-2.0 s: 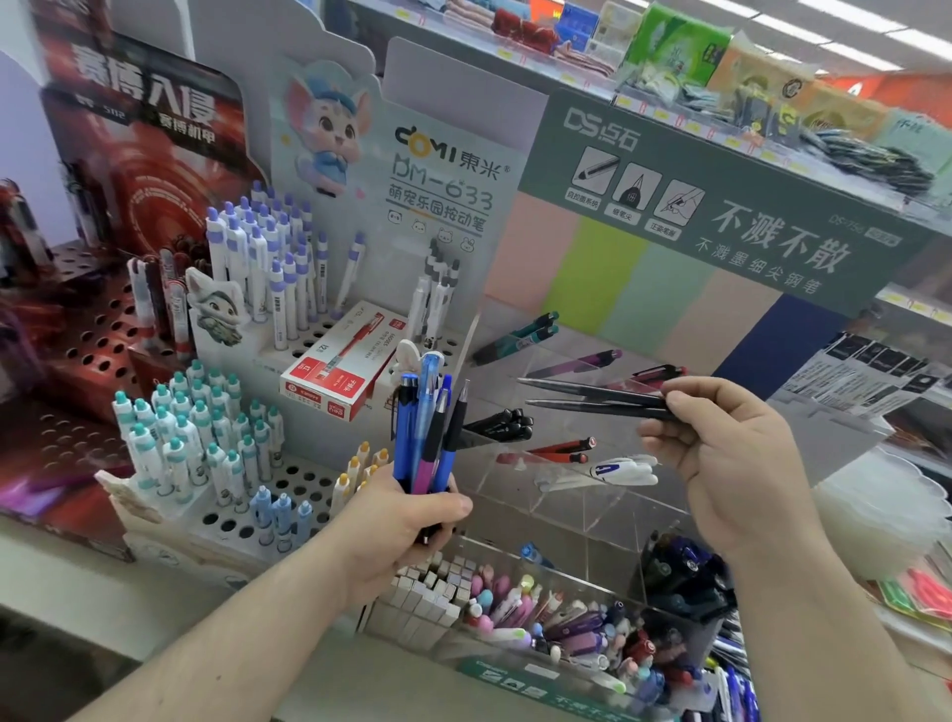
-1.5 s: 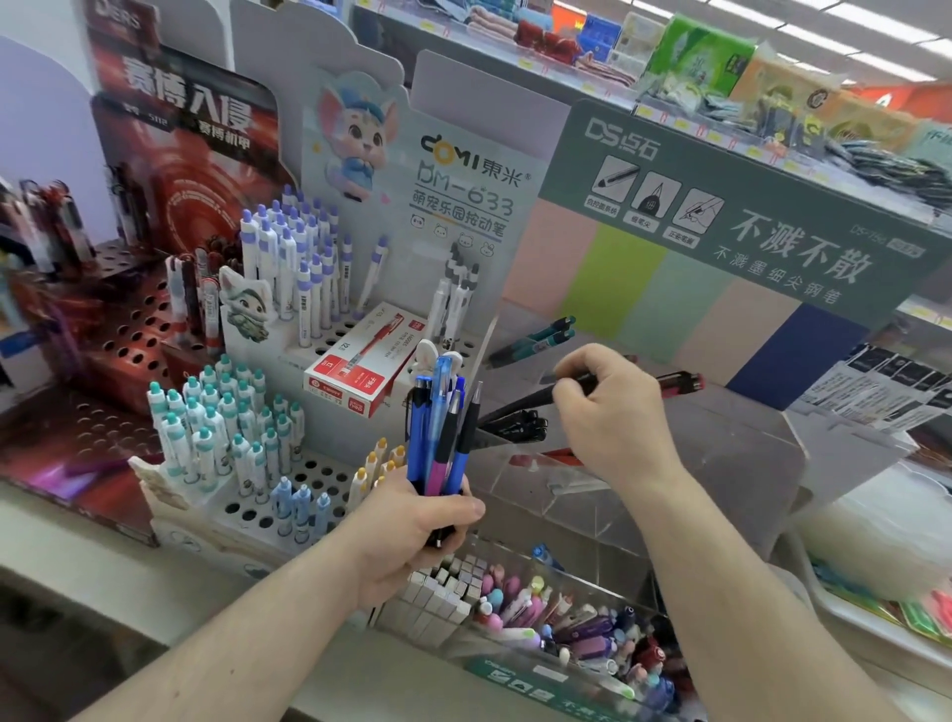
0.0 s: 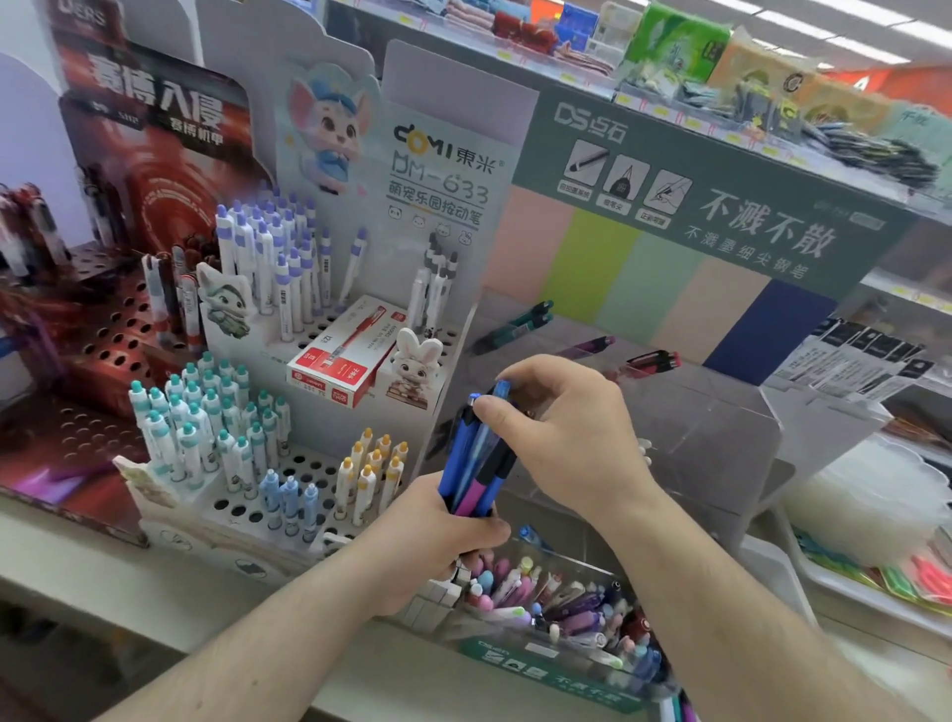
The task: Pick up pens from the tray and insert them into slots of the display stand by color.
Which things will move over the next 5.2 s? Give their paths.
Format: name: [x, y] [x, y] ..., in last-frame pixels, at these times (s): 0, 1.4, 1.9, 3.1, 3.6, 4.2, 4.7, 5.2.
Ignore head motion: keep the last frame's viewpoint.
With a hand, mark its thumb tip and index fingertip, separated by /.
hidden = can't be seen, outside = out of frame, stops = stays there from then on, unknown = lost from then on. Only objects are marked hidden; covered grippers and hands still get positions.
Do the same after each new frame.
bunch of mostly blue pens: [473, 464] [472, 464] [469, 463] [446, 424] [445, 415] [449, 406] [465, 414] [491, 437]
light blue translucent pen: [483, 432] [592, 527] [547, 538] stops
purple pen with black grip: [478, 488] [475, 481] [473, 482] [520, 503] [556, 462] [604, 326] [562, 355] [569, 350]
left hand: [505, 528]/[485, 525] [530, 515]/[516, 526] [521, 522]/[509, 537] [512, 469]/[518, 483] [512, 484]/[525, 465] [505, 458]/[532, 444] [517, 479]/[535, 473] [531, 484]/[519, 515]
right hand: [476, 397]/[490, 389] [610, 510]/[607, 484] [565, 545]/[542, 504] [515, 516]/[503, 540] [598, 445]/[589, 439] [661, 288]/[666, 279] [594, 330]/[599, 323] [498, 448]/[488, 449]

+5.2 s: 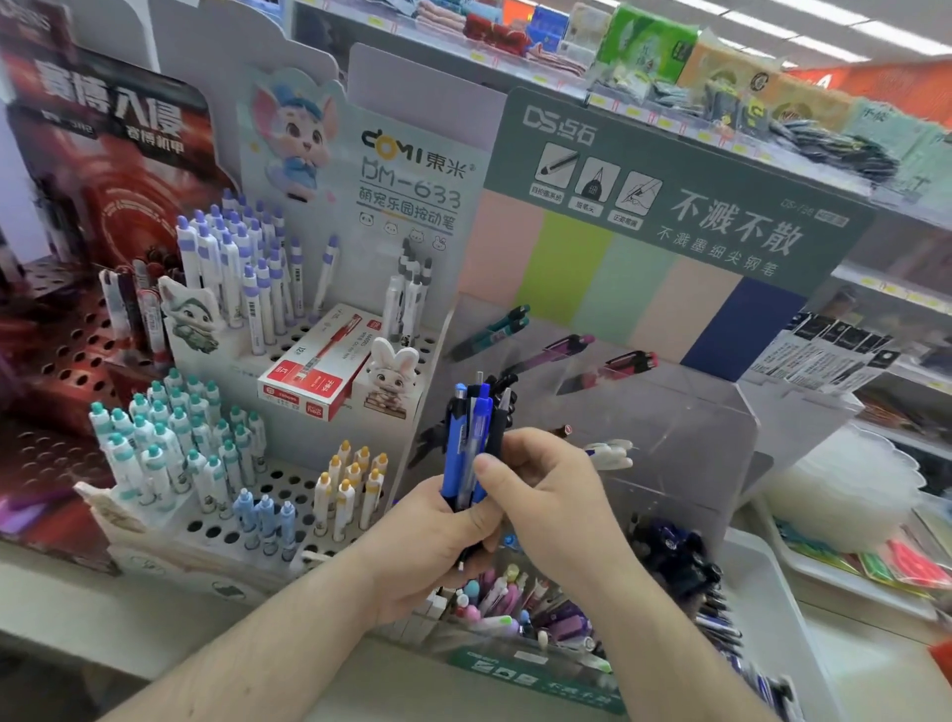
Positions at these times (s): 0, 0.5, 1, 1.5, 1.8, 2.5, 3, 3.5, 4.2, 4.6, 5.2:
bunch of mostly blue pens: [470, 447] [457, 444] [487, 459] [509, 477] [489, 472] [517, 482] [543, 444] [597, 414] [554, 419] [562, 419] [578, 396]
pair of blue pens with black grips: hidden [598, 434] [582, 493] [587, 486] [587, 486] [611, 493] [664, 502] [818, 411] [651, 399] [673, 387] [673, 387]
white pen with black grip: hidden hidden hidden hidden hidden [528, 471] [554, 429] [600, 406] [559, 409] [572, 411] [678, 434]
blue pen with barcode label: [454, 447] [445, 443] [459, 455] [473, 467] [481, 474] [496, 475] [520, 438] [575, 413] [531, 414] [540, 413] [564, 388]
clear pen with blue cap: [476, 447] [468, 441] [481, 451] [495, 461] [503, 467] [524, 489] [547, 447] [601, 414] [558, 418] [566, 420] [587, 390]
left hand: [512, 493]/[501, 524] [491, 485]/[486, 506] [492, 496]/[482, 510] [495, 512]/[489, 514] [531, 562]/[494, 534] [547, 531]/[551, 541] [594, 487]/[610, 492] [656, 446]/[663, 450] [601, 465]/[625, 478] [600, 472]/[617, 489] [624, 435]/[658, 447]
right hand: [477, 457]/[467, 459] [607, 464]/[574, 428] [549, 514]/[535, 517] [511, 468]/[530, 505] [585, 451]/[593, 489] [578, 466]/[577, 484] [702, 474]/[698, 462] [856, 400]/[874, 393] [688, 348]/[678, 358] [701, 343]/[697, 316] [741, 414]/[760, 400]

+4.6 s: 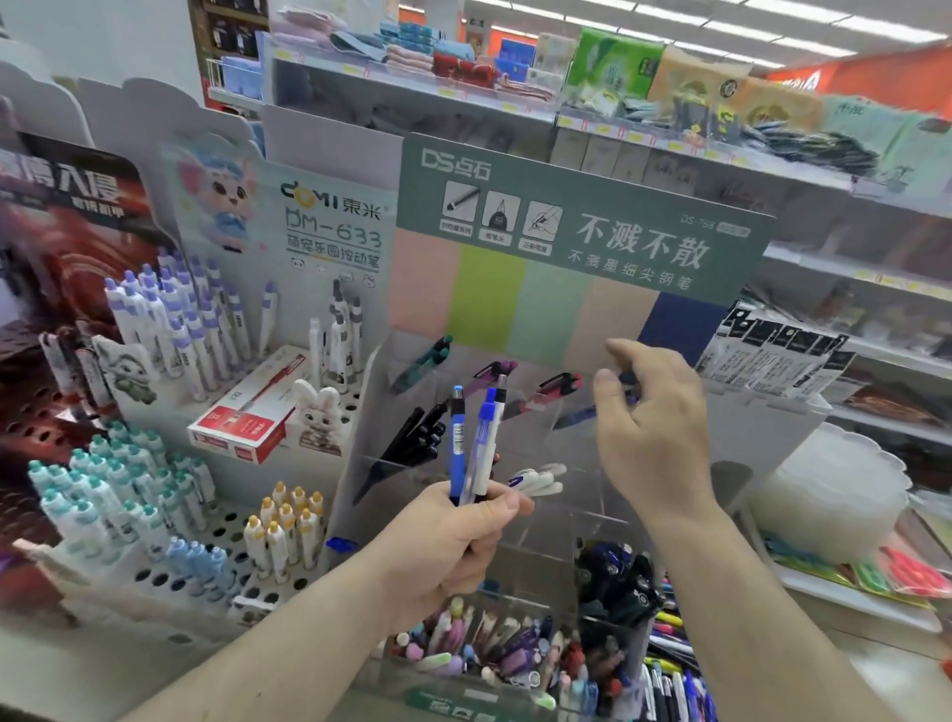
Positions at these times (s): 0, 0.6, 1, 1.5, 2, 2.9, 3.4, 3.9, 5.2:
bunch of mostly blue pens: [474, 450] [484, 426] [518, 428] [536, 446] [560, 483] hidden hidden hidden hidden
white pen with black grip: [491, 439] [598, 456] [691, 422] [663, 418] [663, 429] stops
blue pen with barcode label: [457, 444] [474, 418] [504, 422] [522, 439] [577, 418] [677, 380] [607, 398] hidden hidden
clear pen with blue cap: [479, 450] [494, 419] [534, 422] [549, 440] [562, 476] [487, 443] [468, 461] [435, 455] [361, 544]
left hand: [513, 501]/[530, 518] [528, 463]/[568, 473] [548, 445]/[587, 475] [573, 482]/[596, 510] [592, 504]/[606, 547] [529, 465]/[568, 450] [512, 491]/[554, 488] [422, 539]/[436, 515] [470, 583]/[482, 571]
right hand: [609, 364]/[609, 337] [654, 433]/[670, 418] [763, 435]/[788, 422] [693, 411]/[689, 397] [567, 456]/[557, 388] [731, 364]/[762, 355] [628, 381]/[628, 352] [437, 442]/[432, 458] [508, 573]/[493, 564]

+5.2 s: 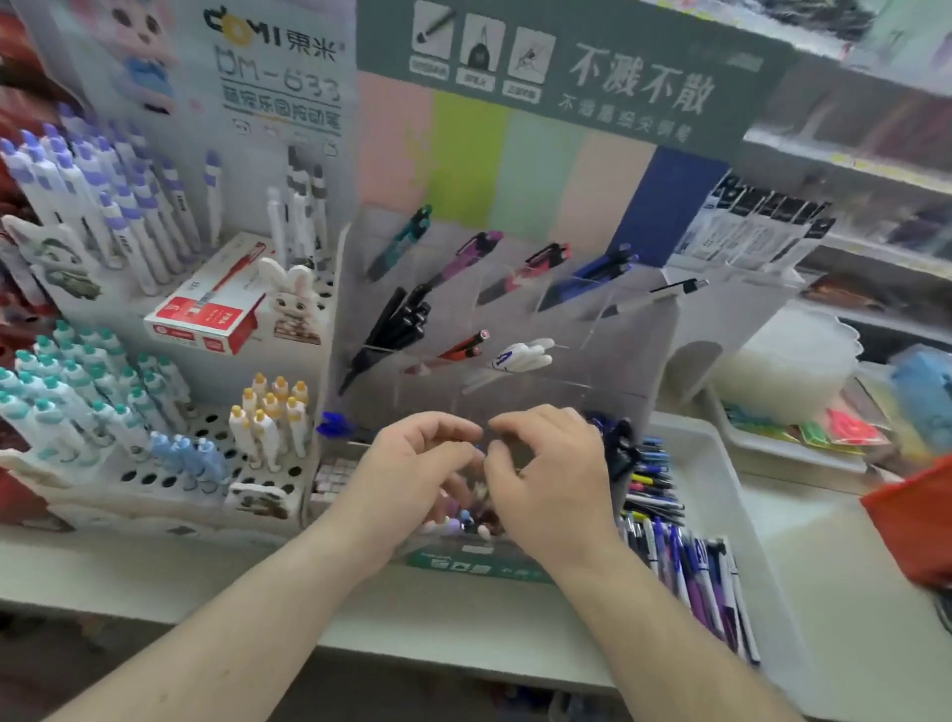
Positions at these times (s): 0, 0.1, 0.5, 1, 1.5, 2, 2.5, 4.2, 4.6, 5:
bunch of assorted pens: hidden hidden [677, 585] [677, 585] [677, 585] [670, 577] [673, 579] [478, 417] [448, 381] [443, 383]
white pen with blue clip: hidden hidden hidden hidden hidden hidden hidden hidden [481, 369] [447, 385]
left hand: [466, 451]/[478, 440] [517, 467]/[532, 457] [645, 539]/[663, 532] [642, 561]/[654, 549] [643, 569]/[657, 555] [627, 553]/[644, 541] [617, 552]/[631, 541] [513, 485]/[527, 469] [490, 445]/[493, 441] unknown
right hand: [503, 438]/[487, 432] [551, 458]/[530, 453] [700, 556]/[708, 548] [607, 564]/[686, 540] [605, 586]/[649, 541] [606, 585]/[634, 555] [626, 581]/[639, 555] [461, 429]/[489, 395] [465, 398]/[477, 384] [445, 417]/[456, 392]

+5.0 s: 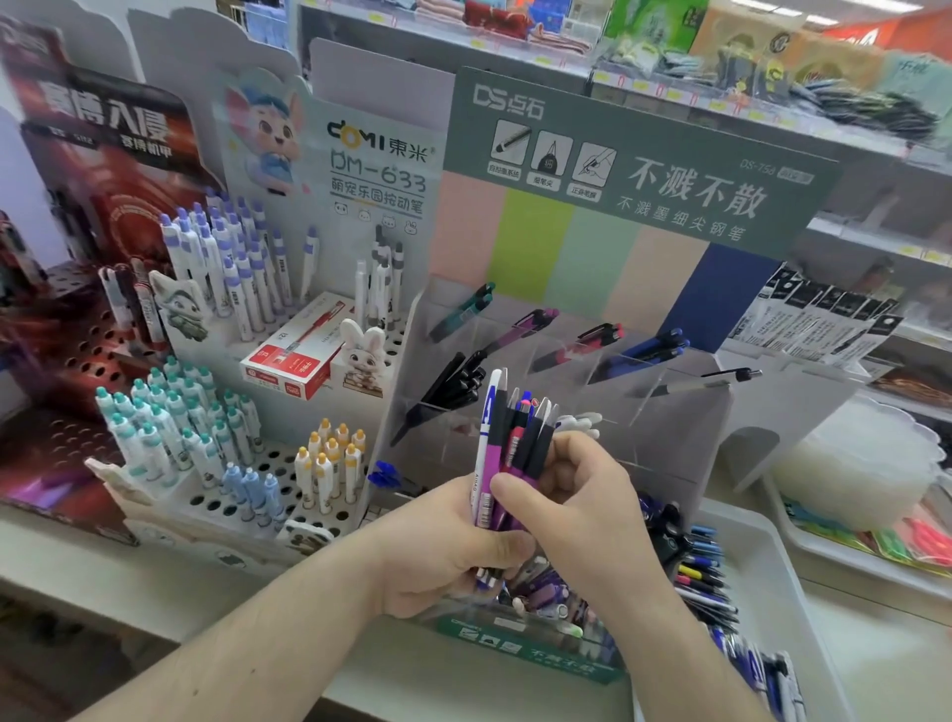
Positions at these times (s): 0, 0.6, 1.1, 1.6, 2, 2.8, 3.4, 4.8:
bunch of assorted pens: [506, 454] [431, 447] [447, 406] [383, 410] [431, 426] [390, 389] [394, 379] [435, 361]
few purple pens with black grips: hidden [530, 487] [529, 572] [522, 449] [582, 451] [622, 342] [517, 323] [526, 322]
white pen with blue clip: [498, 450] [453, 464] [481, 419] [420, 400] [465, 424] [422, 395] [428, 390] [520, 379]
right hand: [494, 481]/[507, 458] [532, 459]/[519, 478] [490, 521]/[494, 539] [584, 423]/[573, 424] [629, 399]/[627, 407] [662, 333]/[684, 320] [536, 273]/[533, 279] [557, 335]/[568, 316]

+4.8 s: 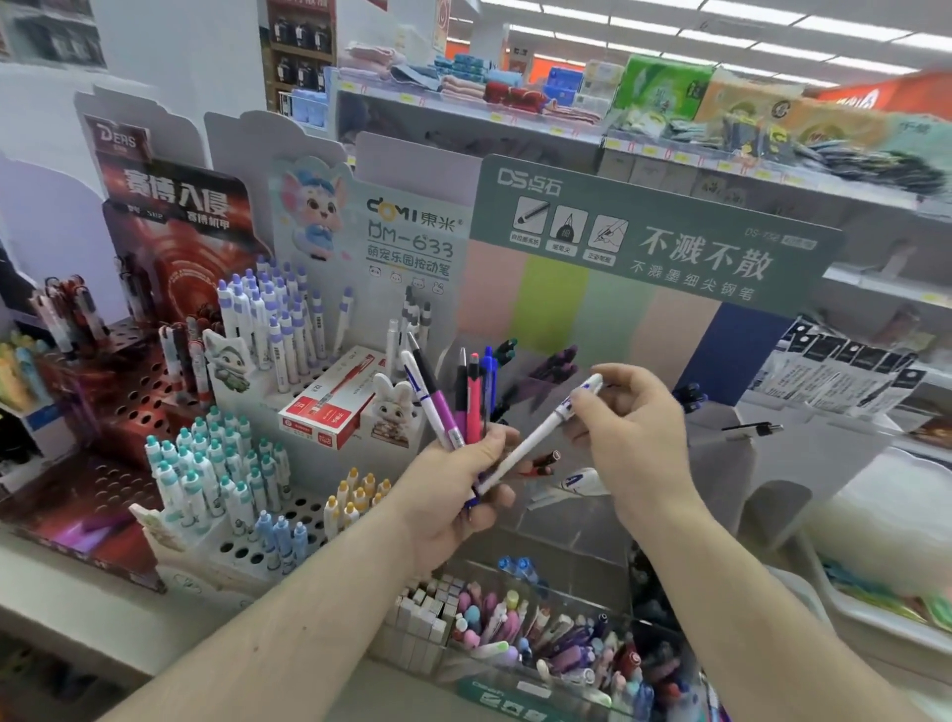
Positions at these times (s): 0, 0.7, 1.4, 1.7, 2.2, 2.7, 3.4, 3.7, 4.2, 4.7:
bunch of assorted pens: [461, 414] [489, 431] [503, 466] [512, 474] [533, 487] [526, 503] [513, 482] [552, 493] [534, 494] [495, 475]
white pen with blue clip: [541, 432] [647, 419] [568, 486] hidden hidden hidden hidden hidden hidden hidden
pair of purple pens with black grips: hidden hidden [502, 470] [514, 482] [536, 507] [554, 524] [594, 546] [583, 549] [563, 560] [554, 510]
left hand: [505, 433]/[522, 443] [529, 477]/[541, 481] [523, 519]/[535, 520] [531, 525]/[536, 531] [517, 552]/[526, 519] [589, 575]/[554, 586] [527, 503]/[523, 543] [586, 548]/[587, 561] [575, 557]/[573, 571] [553, 510]/[566, 518]
right hand: [576, 390]/[587, 372] [717, 406]/[735, 410] [602, 461]/[595, 467] [566, 483]/[565, 499] [526, 498]/[529, 506] [552, 489]/[562, 491] [618, 483]/[623, 495] [593, 495]/[582, 499] [557, 496]/[534, 530] [568, 534]/[562, 518]

